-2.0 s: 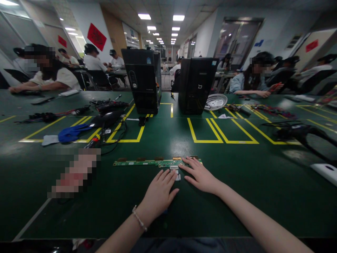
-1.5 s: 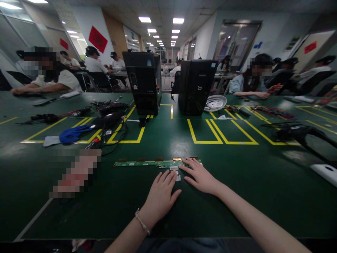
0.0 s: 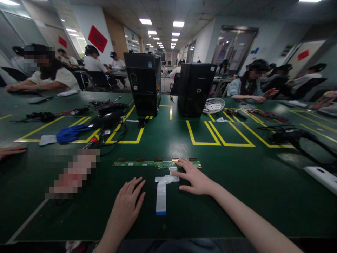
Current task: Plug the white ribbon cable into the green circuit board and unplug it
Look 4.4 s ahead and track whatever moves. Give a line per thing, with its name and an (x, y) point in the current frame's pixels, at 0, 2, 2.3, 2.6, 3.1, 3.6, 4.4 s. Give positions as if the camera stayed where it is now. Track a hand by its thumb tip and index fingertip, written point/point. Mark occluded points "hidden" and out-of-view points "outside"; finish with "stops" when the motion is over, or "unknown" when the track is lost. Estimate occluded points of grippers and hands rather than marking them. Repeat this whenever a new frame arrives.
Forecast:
long green circuit board: (157, 164) (276, 161) stops
white ribbon cable with blue tip: (162, 190) (261, 162) (262, 160) (263, 160) (266, 170) (265, 170) (188, 183)
right hand: (180, 189)/(171, 173) (276, 172)/(280, 170) (278, 170)/(282, 169) (278, 170)/(282, 170) (280, 172)/(282, 173) (278, 173)/(279, 173) (202, 183)/(197, 170)

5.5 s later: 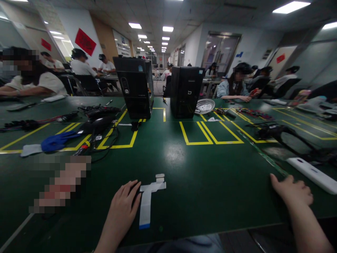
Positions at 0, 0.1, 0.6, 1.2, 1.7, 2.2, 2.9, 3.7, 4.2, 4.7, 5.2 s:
long green circuit board: (264, 156) (264, 156) (261, 155) (247, 154) (217, 150) (180, 155) (155, 164) stops
white ribbon cable with blue tip: (147, 199) (147, 199) (147, 199) (147, 199) (147, 199) (147, 199) (147, 199) (161, 189) (162, 182) stops
left hand: (140, 194)/(141, 183) (140, 194)/(140, 183) (140, 194)/(140, 183) (140, 194)/(140, 183) (140, 194)/(140, 183) (139, 194)/(140, 183) (139, 194)/(141, 183) (163, 196)/(165, 184) (177, 193)/(176, 178) (181, 189)/(177, 174) (181, 190)/(176, 174)
right hand: (273, 171)/(289, 176) (274, 172)/(290, 177) (269, 170)/(283, 176) (270, 171)/(272, 165) (241, 163)/(240, 157) (204, 167)/(203, 155) (182, 173)/(181, 160) (181, 175)/(177, 163) (180, 172)/(176, 163) (180, 174)/(176, 164) (180, 175)/(176, 165)

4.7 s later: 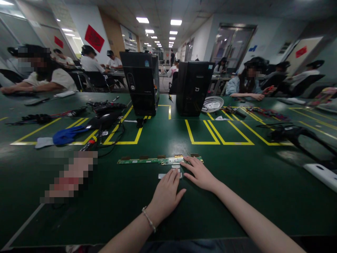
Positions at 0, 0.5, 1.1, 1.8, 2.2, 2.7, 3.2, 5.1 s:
white ribbon cable with blue tip: (167, 178) (167, 178) (167, 177) (168, 177) (175, 178) (167, 187) (167, 187) hidden
left hand: (185, 189)/(181, 174) (185, 190)/(181, 174) (185, 189)/(181, 173) (187, 188)/(182, 172) (179, 179)/(180, 167) (148, 191)/(149, 181) stops
right hand: (185, 174)/(180, 163) (184, 175)/(180, 165) (184, 175)/(180, 164) (186, 176)/(180, 164) (186, 175)/(180, 164) (183, 183)/(175, 170) (183, 185)/(175, 172) unknown

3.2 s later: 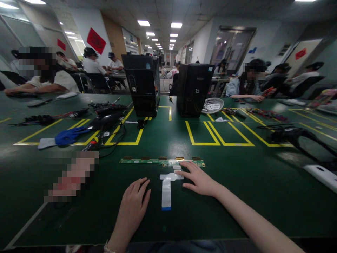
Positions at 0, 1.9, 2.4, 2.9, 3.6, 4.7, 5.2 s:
long green circuit board: (162, 162) hidden (278, 162) (278, 162) (278, 162) (278, 162) hidden
white ribbon cable with blue tip: (167, 188) hidden (263, 165) (266, 174) (190, 184) (164, 197) (164, 197)

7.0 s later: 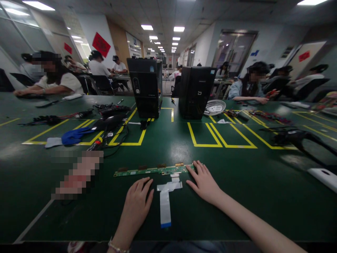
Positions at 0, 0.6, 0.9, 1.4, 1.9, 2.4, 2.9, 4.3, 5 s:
white ribbon cable with blue tip: (166, 199) (166, 199) (174, 190) (170, 189) (169, 188) (170, 188) (169, 188) (168, 196) (167, 196)
left hand: (151, 190)/(153, 180) (152, 190)/(154, 180) (175, 194)/(178, 183) (183, 199)/(183, 184) (186, 198)/(183, 183) (186, 199)/(182, 183) (186, 198)/(183, 182) (153, 193)/(155, 179) (152, 191)/(155, 181)
right hand: (187, 180)/(187, 165) (189, 182)/(184, 168) (188, 185)/(182, 171) (187, 187)/(182, 172) (187, 186)/(182, 172) (187, 187)/(182, 172) (187, 187)/(182, 172) (186, 191)/(179, 176) (186, 200)/(177, 180)

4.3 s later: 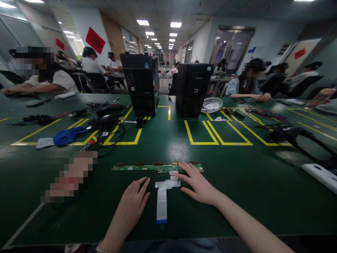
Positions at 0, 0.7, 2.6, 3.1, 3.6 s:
long green circuit board: (157, 168) (156, 168) (274, 160) stops
white ribbon cable with blue tip: (163, 196) (163, 195) (260, 162) (262, 166) hidden
right hand: (182, 189)/(175, 174) (182, 198)/(173, 179) (273, 171)/(280, 171) (274, 170)/(279, 172) unknown

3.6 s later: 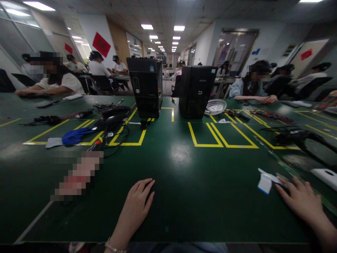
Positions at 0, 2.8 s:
long green circuit board: (283, 164) (258, 166)
left hand: (152, 192)/(155, 181) (159, 194)/(162, 184)

